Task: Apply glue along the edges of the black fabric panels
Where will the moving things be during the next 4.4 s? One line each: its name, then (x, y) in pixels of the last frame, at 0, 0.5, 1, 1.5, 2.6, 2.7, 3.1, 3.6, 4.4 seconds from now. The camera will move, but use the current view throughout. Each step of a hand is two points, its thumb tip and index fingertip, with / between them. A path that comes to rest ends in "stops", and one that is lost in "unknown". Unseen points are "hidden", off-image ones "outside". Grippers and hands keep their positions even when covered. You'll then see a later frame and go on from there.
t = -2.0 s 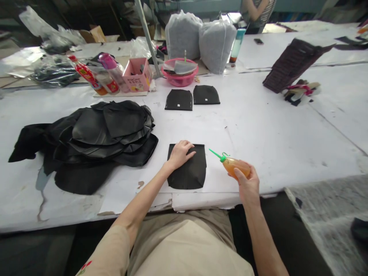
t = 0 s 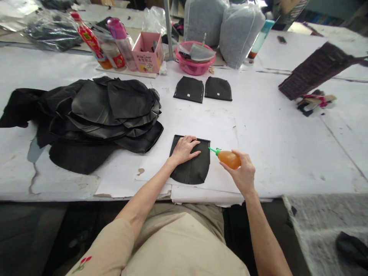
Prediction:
orange glue bottle with green nozzle: (229, 159) (230, 165) (231, 173) (231, 180) (230, 193) (230, 194) (230, 199) (230, 204) (232, 198)
left hand: (199, 152)/(200, 143) (199, 151)/(200, 143) (199, 151)/(199, 143) (199, 152)/(199, 143) (198, 177)/(202, 171) stops
right hand: (222, 161)/(231, 151) (222, 168)/(232, 157) (223, 175)/(234, 164) (224, 183)/(235, 172) (223, 195)/(234, 184) (223, 197)/(234, 186) (223, 202)/(235, 190) (223, 208)/(234, 194) (225, 205)/(235, 191)

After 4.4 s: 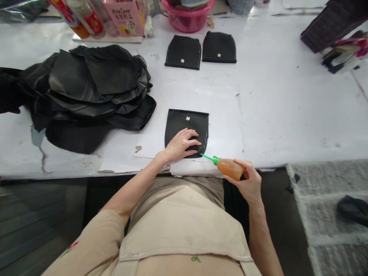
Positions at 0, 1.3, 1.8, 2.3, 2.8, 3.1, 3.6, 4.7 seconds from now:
orange glue bottle with green nozzle: (231, 169) (234, 169) (230, 170) (229, 172) (223, 175) (220, 176) (216, 178) (210, 175)
left hand: (197, 151)/(200, 145) (205, 144)/(203, 138) (205, 144)/(203, 138) (205, 143)/(203, 137) (205, 143)/(203, 137) (205, 144)/(203, 137) (189, 150)/(192, 144) (191, 146)/(194, 141)
right hand: (223, 175)/(234, 161) (226, 172)/(241, 162) (222, 173)/(237, 164) (221, 174)/(236, 165) (216, 180)/(230, 168) (213, 181)/(226, 170) (209, 183)/(221, 170) (204, 180)/(216, 167)

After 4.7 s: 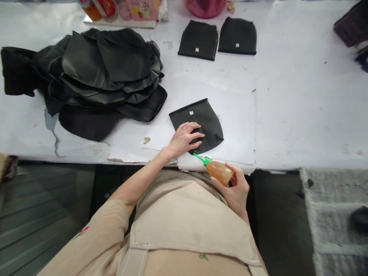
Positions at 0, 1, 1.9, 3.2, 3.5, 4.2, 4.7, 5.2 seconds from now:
orange glue bottle with green nozzle: (219, 172) (245, 172) (238, 171) (220, 166) (214, 164) (197, 158) (242, 154) (291, 141)
black fabric panel with white label: (197, 127) (201, 124) (200, 125) (199, 124) (199, 124) (197, 124) (198, 121) (216, 123)
left hand: (200, 142)/(204, 137) (214, 140)/(210, 134) (213, 140)/(210, 134) (180, 127)/(179, 123) (178, 129)/(175, 127) (178, 130)/(175, 129) (180, 123)/(176, 128) (193, 124)/(199, 114)
right hand: (213, 177)/(226, 165) (235, 175)/(255, 167) (227, 173)/(247, 168) (211, 169)/(227, 160) (206, 167)/(221, 157) (191, 163)/(201, 150) (261, 157)/(240, 142) (310, 138)/(294, 132)

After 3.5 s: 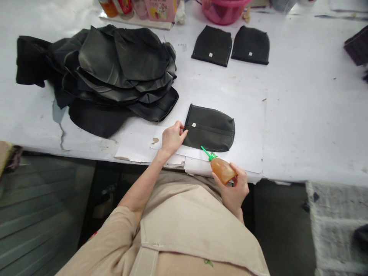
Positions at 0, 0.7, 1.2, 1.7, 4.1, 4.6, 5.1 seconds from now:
orange glue bottle with green nozzle: (223, 170) (206, 163) (254, 163) (301, 153) hidden hidden (295, 149)
black fabric panel with white label: (209, 129) (209, 129) (210, 127) (226, 131) (298, 51) stops
black fabric panel with white label: (140, 54) (140, 54) (140, 54) (140, 54) (140, 54) (147, 58) (196, 53)
left hand: (187, 131)/(184, 130) (187, 132)/(184, 131) (190, 126)/(185, 131) (204, 129)/(210, 119) (235, 111)/(237, 112) (152, 76)/(152, 72) (164, 52)/(176, 53)
right hand: (214, 173)/(230, 164) (199, 168)/(211, 155) (276, 169)/(252, 151) (321, 153)/(304, 145) unknown

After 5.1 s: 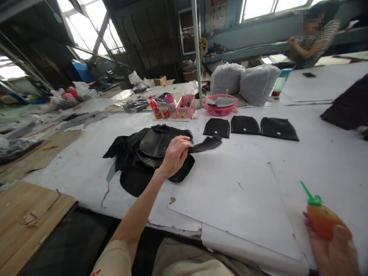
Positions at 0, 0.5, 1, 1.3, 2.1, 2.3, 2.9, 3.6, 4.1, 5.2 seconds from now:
orange glue bottle with green nozzle: (325, 221) (325, 222) (322, 222) (322, 221) (322, 221) (323, 222) (324, 223) (290, 216) (277, 204) (276, 205)
black fabric panel with white label: (204, 144) (225, 200) (226, 199) (219, 187) (216, 190) (216, 190) (225, 212) (225, 203) stops
left hand: (187, 149)/(193, 148) (210, 180)/(214, 182) (234, 224)/(236, 228) (200, 153)/(201, 156) (212, 182)/(211, 183) (212, 179)/(212, 181) (238, 187)/(234, 185) (246, 219)/(242, 188) stops
right hand: (330, 223)/(332, 216) (337, 227)/(325, 213) (334, 226)/(327, 215) (334, 226)/(327, 215) (334, 226)/(327, 216) (336, 227)/(328, 216) (335, 226)/(327, 216) (282, 217)/(298, 209) (268, 205)/(282, 195) (266, 208)/(278, 195)

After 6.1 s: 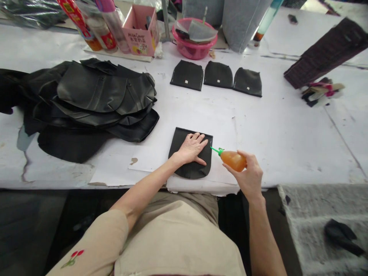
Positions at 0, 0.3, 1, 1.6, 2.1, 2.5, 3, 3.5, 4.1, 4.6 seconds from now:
orange glue bottle with green nozzle: (233, 160) (234, 165) (234, 173) (235, 178) (235, 184) (234, 190) (232, 197) (232, 197) (233, 197) (243, 197)
left hand: (205, 164)/(207, 142) (205, 164)/(207, 142) (205, 163)/(207, 142) (204, 167)/(202, 148) (203, 176)/(202, 152) unknown
right hand: (225, 163)/(237, 151) (225, 167)/(237, 155) (225, 176)/(237, 163) (226, 181)/(237, 169) (226, 187)/(239, 174) (226, 194)/(239, 181) (224, 202)/(238, 188) (225, 202)/(238, 189) (227, 204)/(239, 190) (233, 198)/(252, 190)

